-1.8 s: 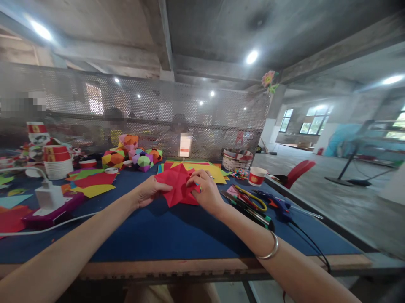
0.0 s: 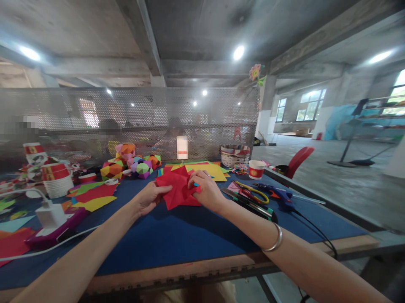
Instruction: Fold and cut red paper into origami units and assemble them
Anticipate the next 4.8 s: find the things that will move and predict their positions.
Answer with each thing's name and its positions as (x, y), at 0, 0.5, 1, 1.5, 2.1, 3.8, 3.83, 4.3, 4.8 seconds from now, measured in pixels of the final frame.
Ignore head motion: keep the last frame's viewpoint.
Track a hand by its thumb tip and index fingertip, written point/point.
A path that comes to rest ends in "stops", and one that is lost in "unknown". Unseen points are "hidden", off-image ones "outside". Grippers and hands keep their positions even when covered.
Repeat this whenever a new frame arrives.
folded red origami paper: (176, 187) (176, 187) (175, 187) (174, 187) (173, 187) (180, 180) (178, 179) (172, 174) (174, 183)
left hand: (177, 188)/(177, 180) (176, 188)/(177, 182) (175, 190)/(176, 182) (176, 190)/(176, 183) (177, 194)/(177, 184) (180, 187)/(178, 183) (179, 186)/(178, 182) (171, 183)/(170, 180) (171, 181)/(172, 181)
right hand: (184, 187)/(185, 181) (184, 187)/(185, 181) (184, 187)/(184, 179) (186, 193)/(182, 192) (183, 197)/(180, 196) (181, 186)/(185, 179) (181, 185)/(184, 180) (191, 174)/(184, 176) (194, 187)/(180, 180)

